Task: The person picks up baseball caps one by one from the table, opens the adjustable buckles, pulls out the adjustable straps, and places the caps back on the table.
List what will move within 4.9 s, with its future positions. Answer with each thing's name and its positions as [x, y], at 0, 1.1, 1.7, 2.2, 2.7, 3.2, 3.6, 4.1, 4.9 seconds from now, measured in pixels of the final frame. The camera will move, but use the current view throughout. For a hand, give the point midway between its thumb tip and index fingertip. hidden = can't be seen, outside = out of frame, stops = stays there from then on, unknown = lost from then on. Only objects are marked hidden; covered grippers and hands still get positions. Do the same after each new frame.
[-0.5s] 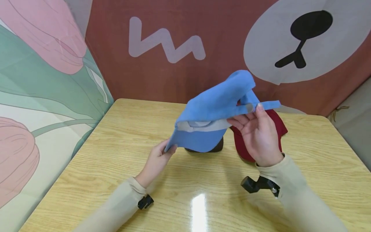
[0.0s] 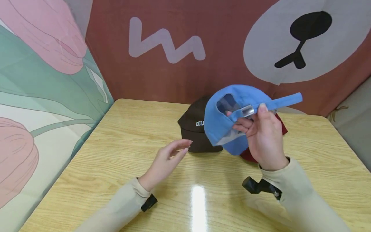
light blue baseball cap: [235, 117] [209, 126] [211, 133] [211, 137] stops
left hand: [191, 146] [217, 126] [209, 134] [208, 138] [207, 139] [207, 139] [209, 141] stops
right hand: [253, 104] [220, 127] [220, 138] [220, 139] [218, 139] [220, 138] [215, 139] [215, 139] [217, 133]

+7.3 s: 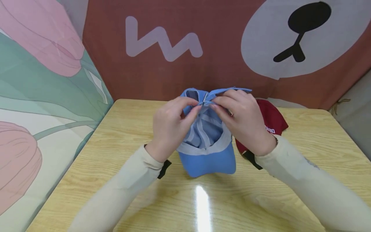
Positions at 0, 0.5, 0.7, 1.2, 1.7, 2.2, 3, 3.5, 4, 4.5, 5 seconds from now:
light blue baseball cap: [207, 134] [207, 127] [207, 125] [208, 127] stops
left hand: [201, 104] [203, 91] [203, 91] [202, 93] [202, 94] [202, 95] [203, 98] stops
right hand: [213, 106] [214, 92] [214, 89] [216, 88] [218, 88] [220, 88] [223, 87] stops

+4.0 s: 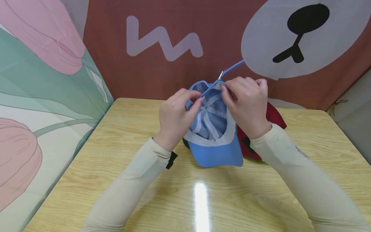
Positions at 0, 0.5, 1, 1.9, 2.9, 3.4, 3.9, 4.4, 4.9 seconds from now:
left hand: [203, 97] [203, 97] [202, 97] [204, 100] [202, 101] [202, 102] [200, 103] [196, 105] [195, 111]
right hand: [225, 85] [225, 86] [225, 86] [226, 87] [229, 85] [231, 84] [231, 84] [235, 82] [236, 81]

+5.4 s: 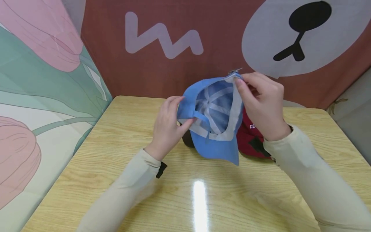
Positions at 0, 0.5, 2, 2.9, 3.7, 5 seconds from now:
light blue baseball cap: [212, 119] [212, 118] [195, 105] [198, 100] [194, 106] [194, 103]
left hand: [190, 109] [187, 114] [173, 111] [172, 110] [171, 110] [159, 117]
right hand: [238, 80] [240, 81] [233, 116] [222, 129] [220, 135] [235, 113]

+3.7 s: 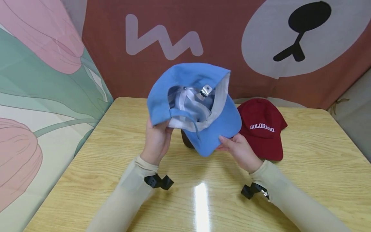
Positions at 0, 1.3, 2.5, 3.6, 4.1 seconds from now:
light blue baseball cap: [194, 106] [194, 103] [170, 118] [158, 128] [158, 124]
left hand: [171, 111] [159, 118] [136, 111] [133, 111] [136, 113]
right hand: [220, 135] [235, 113] [193, 123] [153, 156] [155, 147]

